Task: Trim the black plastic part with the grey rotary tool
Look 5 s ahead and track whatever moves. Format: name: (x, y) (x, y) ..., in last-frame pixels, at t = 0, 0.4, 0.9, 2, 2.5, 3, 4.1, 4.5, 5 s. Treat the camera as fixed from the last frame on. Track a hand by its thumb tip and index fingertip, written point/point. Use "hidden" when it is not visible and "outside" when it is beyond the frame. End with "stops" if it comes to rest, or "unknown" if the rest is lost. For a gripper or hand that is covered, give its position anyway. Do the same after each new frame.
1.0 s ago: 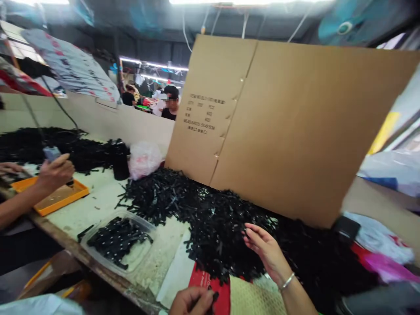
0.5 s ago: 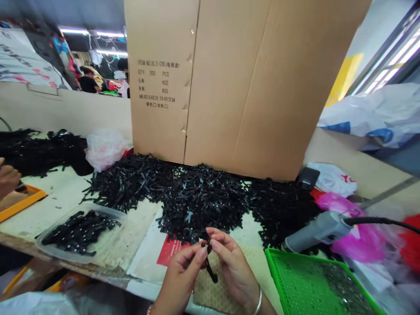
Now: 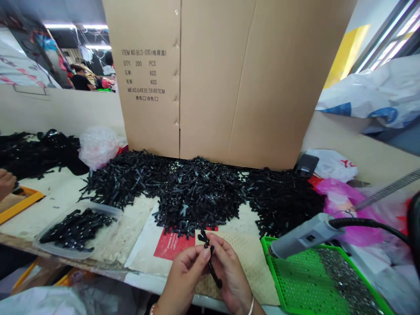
black plastic part: (209, 256) (201, 259) (199, 263) (203, 268) (205, 266) (205, 266) (206, 266) (199, 264) (205, 271)
left hand: (212, 250)/(217, 254) (207, 258)/(208, 270) (199, 261)/(204, 272) (209, 267)/(208, 280) (209, 262)/(210, 274) (213, 265)/(212, 273) (211, 263)/(211, 268) (201, 253)/(190, 240) (208, 270)/(203, 266)
right hand: (214, 241)/(210, 237) (214, 249)/(207, 241) (211, 250)/(210, 241) (211, 255)/(210, 248) (208, 254)/(207, 239) (207, 253)/(208, 238) (209, 252)/(209, 237) (208, 256)/(206, 257) (210, 285)/(209, 271)

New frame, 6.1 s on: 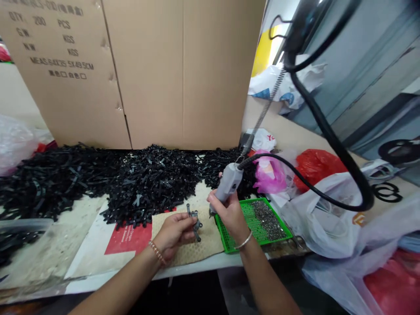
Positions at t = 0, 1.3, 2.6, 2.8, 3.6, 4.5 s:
black plastic part: (194, 223) (207, 224) stops
grey rotary tool: (226, 186) (255, 213) (236, 187) (236, 187) (234, 189) (256, 208)
left hand: (199, 219)/(196, 220) (214, 223)/(207, 222) stops
right hand: (212, 194)/(218, 183) (235, 215)/(237, 212) (222, 186)/(223, 185) (222, 187)/(223, 185) (220, 189)/(221, 188) (240, 206)/(241, 204)

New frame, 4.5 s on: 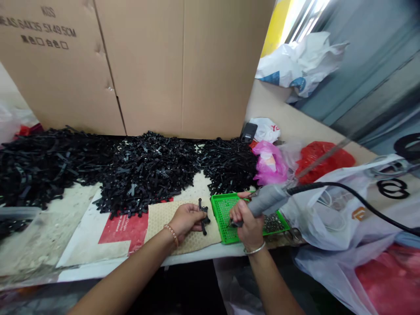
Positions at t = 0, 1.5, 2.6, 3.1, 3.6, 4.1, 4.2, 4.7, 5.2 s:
grey rotary tool: (261, 204) (254, 213) (242, 194) (243, 195) (241, 195) (233, 197) (230, 197) (264, 198) (256, 207)
right hand: (241, 199)/(242, 197) (234, 212)/(236, 207) (223, 192)/(224, 189) (223, 194)/(224, 190) (221, 195)/(222, 191) (212, 199)/(214, 197) (209, 201)/(211, 198) (242, 195)/(244, 192) (237, 206)/(238, 202)

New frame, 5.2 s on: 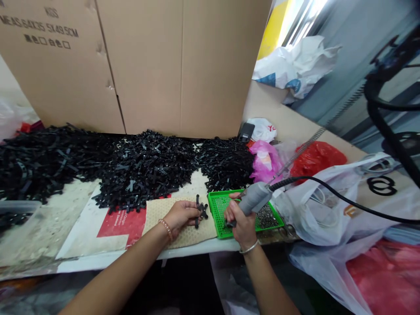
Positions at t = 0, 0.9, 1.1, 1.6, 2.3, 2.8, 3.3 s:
grey rotary tool: (250, 202) (247, 208) (249, 209) (237, 182) (232, 182) stops
right hand: (231, 200)/(233, 198) (229, 208)/(230, 204) (229, 210)/(231, 205) (220, 179)/(220, 177) (215, 180)/(217, 178) stops

